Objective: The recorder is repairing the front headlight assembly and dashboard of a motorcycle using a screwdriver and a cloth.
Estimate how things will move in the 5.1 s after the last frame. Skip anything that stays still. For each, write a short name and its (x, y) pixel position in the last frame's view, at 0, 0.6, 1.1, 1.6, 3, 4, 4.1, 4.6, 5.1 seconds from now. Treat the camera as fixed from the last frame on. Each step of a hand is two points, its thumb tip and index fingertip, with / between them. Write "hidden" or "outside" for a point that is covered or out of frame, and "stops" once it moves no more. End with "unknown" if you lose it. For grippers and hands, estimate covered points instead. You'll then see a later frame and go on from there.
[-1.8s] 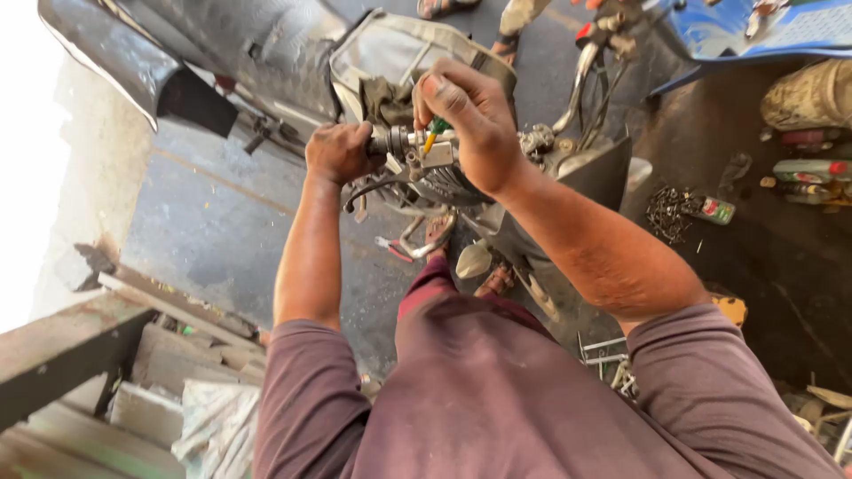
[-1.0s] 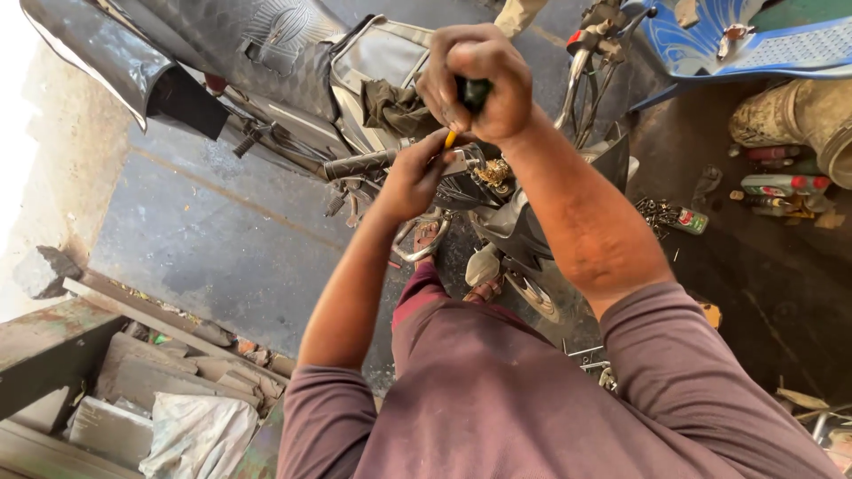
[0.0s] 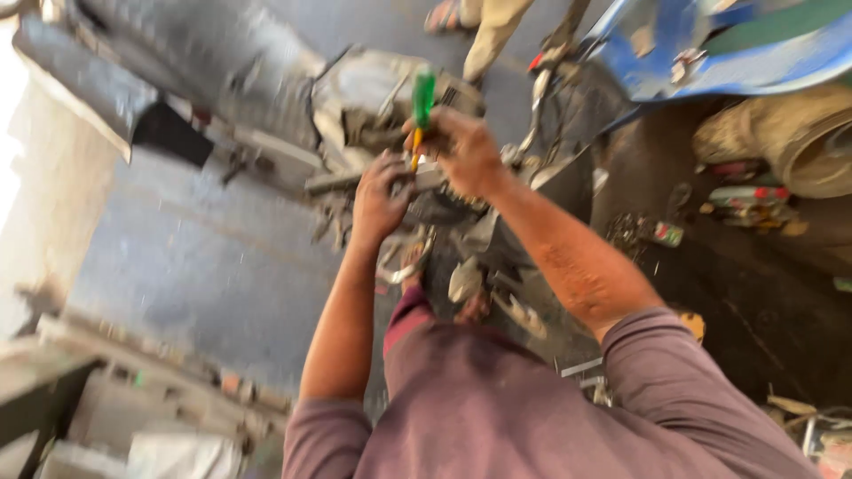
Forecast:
green-handled screwdriver with yellow shaft: (419, 130) (407, 124) (412, 117) (448, 107) (445, 122) (444, 122) (446, 128) (447, 116) (450, 118)
motorcycle handlebar with headlight cowl: (514, 158) (534, 155) stops
left hand: (411, 190)/(408, 177) (411, 182)/(406, 174) (413, 177)/(406, 173) (412, 178)/(409, 173) (456, 157)/(444, 145) (429, 185)/(420, 166) (427, 186)/(421, 166) (427, 182)/(424, 168) (424, 175)/(421, 169)
right hand: (414, 156)/(409, 136) (400, 154)/(393, 134) (416, 144)/(403, 128) (442, 123)/(434, 107) (438, 135)/(440, 114) (433, 150)/(433, 124) (437, 148)/(437, 131) (448, 134)/(436, 112) (439, 139)/(439, 121)

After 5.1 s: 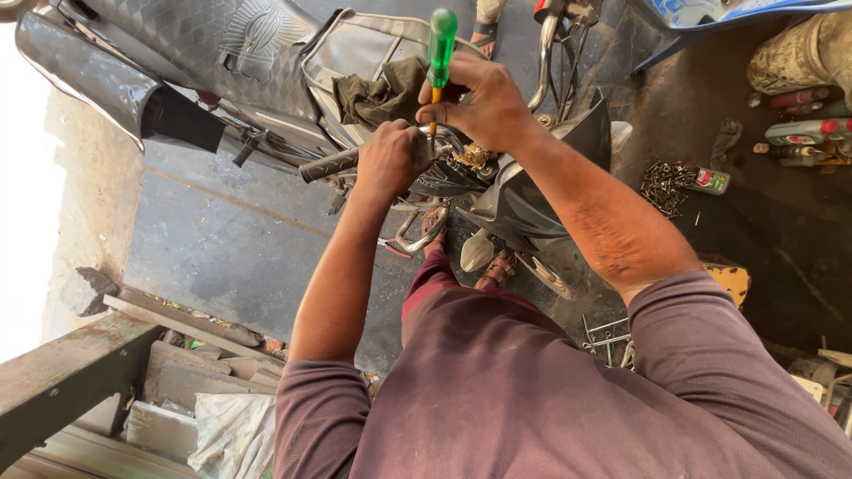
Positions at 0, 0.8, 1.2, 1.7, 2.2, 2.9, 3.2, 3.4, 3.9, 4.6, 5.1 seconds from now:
green-handled screwdriver with yellow shaft: (437, 89) (438, 91) (468, 95) (442, 133) (440, 141) (442, 140) (443, 139) (444, 139) (444, 133) (515, 113) (382, 67)
rectangular metal reservoir cover: (423, 150) (423, 150) (423, 150) (423, 150) (424, 151) (424, 152) (424, 151) (424, 150) (425, 144) (385, 83) (388, 93)
motorcycle handlebar with headlight cowl: (530, 126) (530, 126) (530, 126) (515, 123) stops
left hand: (421, 148)/(418, 142) (425, 166)/(413, 148) (424, 160)/(413, 149) (423, 161)/(420, 141) (429, 164)/(414, 145) (430, 167)/(419, 141) (428, 167)/(419, 139) (426, 165)/(417, 140) (424, 157)/(415, 138) (394, 109)/(390, 78) (390, 99)/(390, 81)
right hand: (426, 114)/(425, 93) (430, 111)/(425, 91) (453, 112)/(451, 111) (438, 171)/(437, 140) (432, 161)/(432, 131) (433, 162)/(432, 133) (431, 161)/(431, 133) (430, 161)/(432, 132) (429, 156)/(435, 128) (496, 132)/(497, 103) (372, 91)/(371, 49)

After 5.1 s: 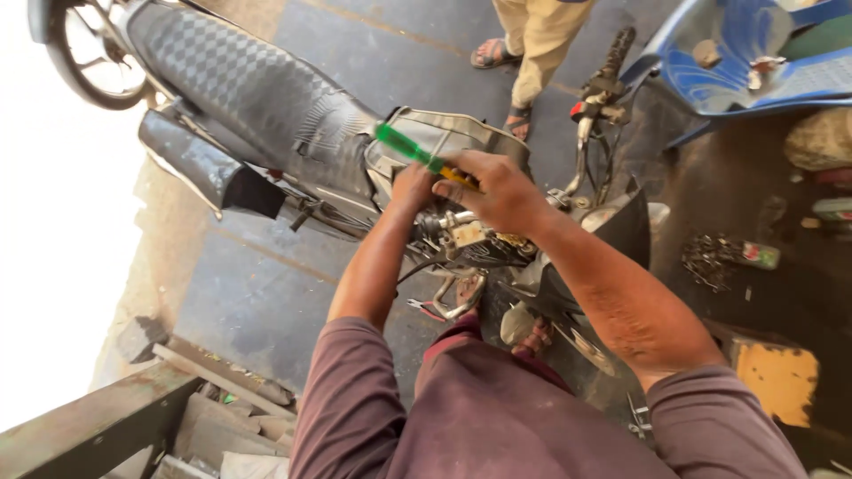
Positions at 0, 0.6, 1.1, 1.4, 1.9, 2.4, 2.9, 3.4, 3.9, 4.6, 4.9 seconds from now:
green-handled screwdriver with yellow shaft: (447, 172) (579, 249) (600, 268) (577, 258) (500, 206) (505, 217) (506, 224) (506, 225) (500, 219) (522, 222) (539, 223)
left hand: (438, 181)/(440, 166) (440, 203)/(437, 178) (476, 255)/(467, 222) (477, 243)/(470, 226) (474, 244)/(468, 228) (474, 248)/(465, 228) (474, 249)/(466, 228) (473, 249)/(465, 226) (470, 246)/(459, 227) (464, 248)/(458, 223) (455, 243)/(454, 222)
right hand: (438, 190)/(438, 158) (568, 262)/(572, 241) (592, 264)/(585, 243) (567, 258)/(556, 244) (481, 215)/(485, 207) (480, 219)/(485, 209) (486, 219)/(489, 214) (486, 221)/(488, 217) (481, 214)/(482, 209) (499, 215)/(500, 215) (517, 217)/(516, 218)

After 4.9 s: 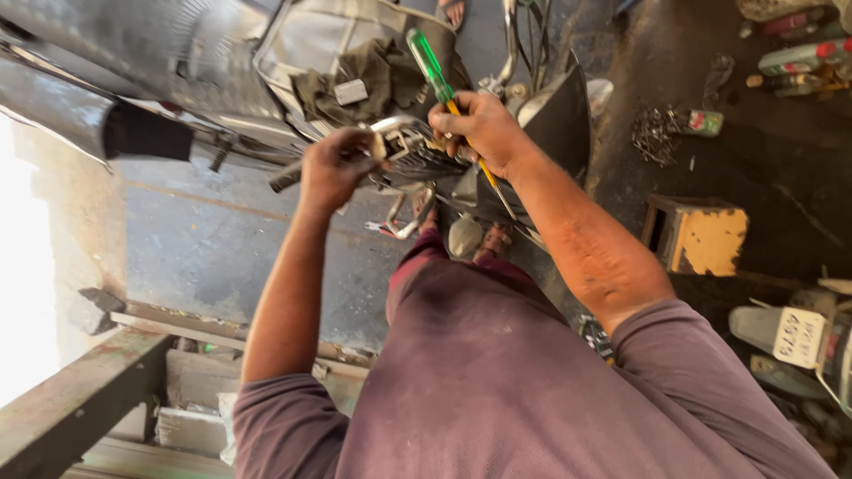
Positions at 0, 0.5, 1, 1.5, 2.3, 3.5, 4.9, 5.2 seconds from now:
green-handled screwdriver with yellow shaft: (462, 122) (487, 118) (506, 127) (509, 136) (520, 147) (538, 167) (421, 129) (419, 136)
rectangular metal reservoir cover: (350, 92) (350, 92) (350, 92) (350, 92) (348, 90) (389, 149) stops
motorcycle handlebar with headlight cowl: (490, 93) (490, 93) (490, 93) (490, 93) (490, 93) (477, 103) stops
left hand: (375, 161)/(369, 135) (379, 162)/(368, 134) (395, 162)/(382, 138) (395, 166)/(381, 137) (337, 85)/(325, 90) (391, 166)/(384, 133) (375, 149)/(379, 131) (375, 155)/(375, 137)
right hand: (435, 119)/(435, 121) (465, 116)/(463, 119) (485, 126)/(482, 126) (489, 139)/(486, 141) (502, 157)/(498, 160) (521, 169)/(517, 169) (397, 144)/(402, 134) (398, 149)/(405, 141)

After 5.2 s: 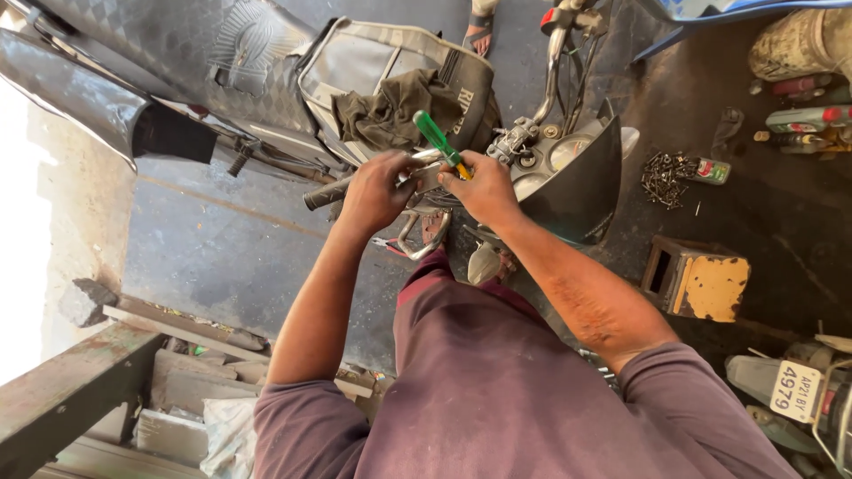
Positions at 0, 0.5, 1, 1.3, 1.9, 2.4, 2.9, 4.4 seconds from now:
green-handled screwdriver with yellow shaft: (461, 169) (457, 173) (467, 174) (525, 110) (489, 123) (452, 143) (438, 135) (440, 142)
left hand: (418, 184)/(419, 167) (422, 185)/(413, 182) (419, 188)/(412, 184) (425, 192)/(420, 166) (441, 192)/(432, 162) (441, 177)/(428, 145) (448, 167)/(450, 154) (410, 187)/(412, 166)
right hand: (439, 179)/(446, 172) (439, 174)/(449, 163) (440, 175)/(455, 166) (518, 127)/(504, 104) (476, 133)/(481, 115) (449, 153)/(445, 142) (439, 158)/(421, 143) (437, 153)/(427, 144)

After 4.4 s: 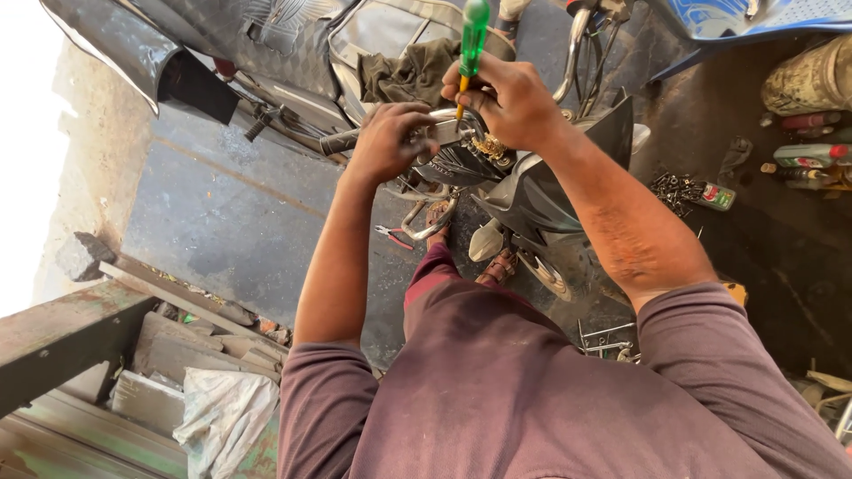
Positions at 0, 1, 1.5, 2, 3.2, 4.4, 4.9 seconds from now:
green-handled screwdriver with yellow shaft: (465, 80) (436, 82) (437, 79) (439, 76) (430, 75) (412, 84) (433, 70)
left hand: (427, 141)/(431, 120) (422, 153)/(416, 138) (435, 122)/(420, 81) (427, 114)/(402, 58) (443, 109)/(424, 59) (441, 154)/(433, 124) (439, 155)/(430, 130)
right hand: (460, 93)/(452, 80) (431, 88)/(424, 78) (404, 105)/(413, 93) (432, 94)/(422, 72) (411, 44)/(403, 16) (399, 57)/(395, 43) (445, 18)/(426, 4)

